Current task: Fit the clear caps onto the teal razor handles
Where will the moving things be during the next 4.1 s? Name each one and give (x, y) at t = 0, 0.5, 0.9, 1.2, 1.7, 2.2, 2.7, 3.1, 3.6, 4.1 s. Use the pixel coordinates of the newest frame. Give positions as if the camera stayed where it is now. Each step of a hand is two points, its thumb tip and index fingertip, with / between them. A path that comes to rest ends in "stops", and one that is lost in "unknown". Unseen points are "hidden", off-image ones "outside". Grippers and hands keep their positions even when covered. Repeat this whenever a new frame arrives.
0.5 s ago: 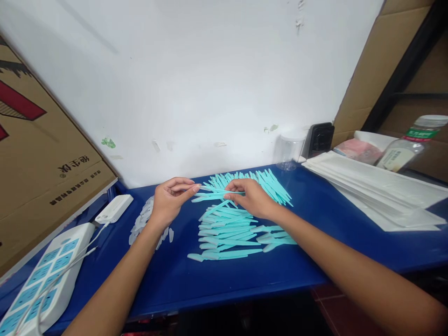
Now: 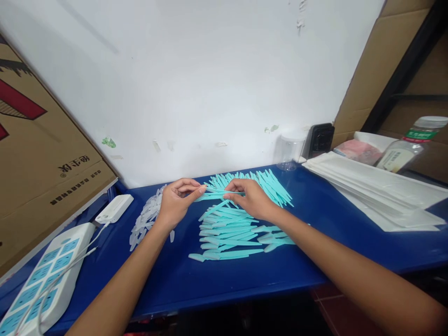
bunch of teal razor handles: (217, 193) (216, 188) (210, 200) (210, 206) (216, 213) hidden hidden hidden hidden hidden
left hand: (205, 189)/(200, 186) (184, 180)/(199, 178) (188, 182)/(205, 183) (190, 183)/(206, 183) (212, 195)/(221, 199) (197, 186)/(205, 189) (202, 189)/(204, 193) (200, 191)/(201, 193) (192, 192)/(192, 194) (190, 192)/(188, 194)
right hand: (223, 194)/(227, 197) (222, 190)/(228, 189) (216, 202)/(221, 210) (214, 206)/(222, 218) (214, 223)/(209, 219) (223, 228)/(229, 225) (226, 231)/(226, 221) (223, 225)/(231, 223) (223, 197)/(234, 193) (229, 198)/(233, 196)

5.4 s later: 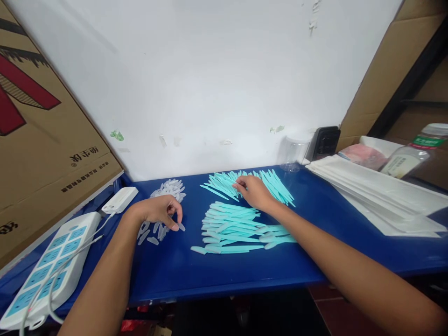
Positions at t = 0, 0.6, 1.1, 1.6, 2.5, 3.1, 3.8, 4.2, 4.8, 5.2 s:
clear razor cap: (181, 227) (200, 191) (193, 198) (193, 199) (192, 203) (194, 200) (203, 188) (202, 188) (209, 193) hidden
left hand: (179, 230)/(179, 224) (198, 196)/(195, 195) (187, 193)/(192, 190) (196, 199)/(193, 200) (192, 195)/(197, 197) (197, 199)/(193, 201) (203, 188)/(202, 188) (202, 188)/(201, 189) (210, 192)/(206, 195) (185, 194)/(179, 193)

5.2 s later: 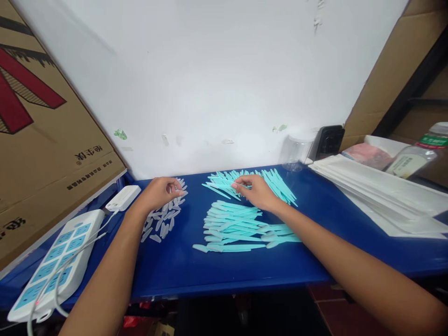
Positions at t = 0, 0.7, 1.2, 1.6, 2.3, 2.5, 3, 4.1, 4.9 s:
bunch of teal razor handles: (227, 187) (226, 187) (225, 189) (225, 190) (226, 189) (226, 190) (224, 195) (227, 207) hidden
clear razor cap: (180, 189) (191, 195) (200, 186) (203, 187) (202, 186) (204, 187) (209, 192) hidden hidden
left hand: (186, 193)/(181, 192) (196, 197)/(190, 198) (201, 188)/(201, 187) (203, 189)/(203, 189) (201, 188)/(202, 189) (203, 190)/(204, 190) (210, 193)/(211, 193) (217, 201)/(221, 201) (192, 186)/(192, 184)
right hand: (231, 184)/(235, 192) (231, 187)/(236, 195) (230, 188)/(236, 196) (230, 190)/(236, 198) (230, 188)/(237, 198) (230, 190)/(236, 198) (228, 193)/(231, 201) (236, 209)/(239, 210) (225, 194)/(233, 190)

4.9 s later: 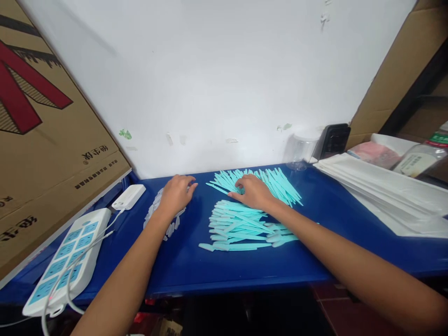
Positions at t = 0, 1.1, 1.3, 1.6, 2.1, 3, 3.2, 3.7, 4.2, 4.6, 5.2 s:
bunch of teal razor handles: hidden (233, 181) (239, 177) (248, 170) (246, 172) (241, 176) (241, 175) (238, 175) (237, 175) (234, 178) (233, 180)
clear razor cap: hidden hidden hidden hidden hidden (193, 195) (196, 192) (211, 187) (212, 187) (216, 190) (218, 191)
left hand: (196, 185)/(196, 183) (185, 190)/(181, 190) (185, 189)/(181, 189) (185, 188)/(182, 188) (183, 186)/(181, 190) (195, 195)/(190, 196) (198, 193)/(194, 196) (209, 186)/(210, 187) (211, 186)/(211, 187) (215, 189)/(216, 191) (216, 191)/(217, 194)

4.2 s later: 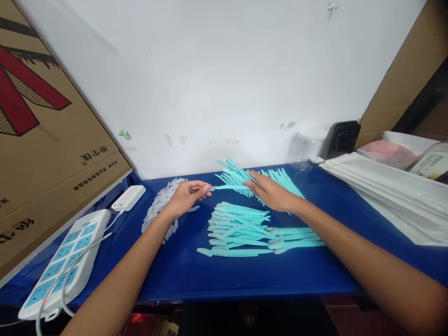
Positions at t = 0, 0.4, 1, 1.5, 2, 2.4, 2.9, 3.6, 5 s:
bunch of teal razor handles: (238, 176) (235, 179) (234, 181) (236, 180) (234, 183) (229, 190) (225, 198) (225, 200) (224, 202)
left hand: (211, 188)/(212, 188) (215, 191)/(217, 193) (216, 193)/(217, 195) (198, 208)/(193, 205) (199, 183)/(196, 186) (196, 177)/(199, 178) (198, 180)/(201, 179) (197, 179)/(200, 180) (201, 184)/(204, 186)
right hand: (245, 182)/(251, 188) (243, 185)/(247, 191) (242, 187)/(244, 191) (245, 185)/(249, 190) (244, 189)/(251, 194) (242, 202)/(240, 204) (241, 210)/(232, 206) (240, 212)/(234, 212) (235, 209)/(229, 209)

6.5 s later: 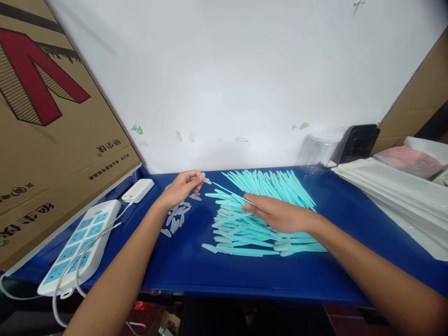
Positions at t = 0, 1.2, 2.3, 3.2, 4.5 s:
clear razor cap: (207, 181) (203, 187) (211, 192) (205, 183) hidden
left hand: (206, 176)/(202, 185) (208, 180)/(195, 188) (218, 183)/(210, 197) (207, 172)/(205, 182) (224, 207)/(218, 209)
right hand: (244, 207)/(239, 208) (244, 215)/(240, 223) (243, 217)/(239, 224) (244, 208)/(246, 215) (252, 199)/(262, 207)

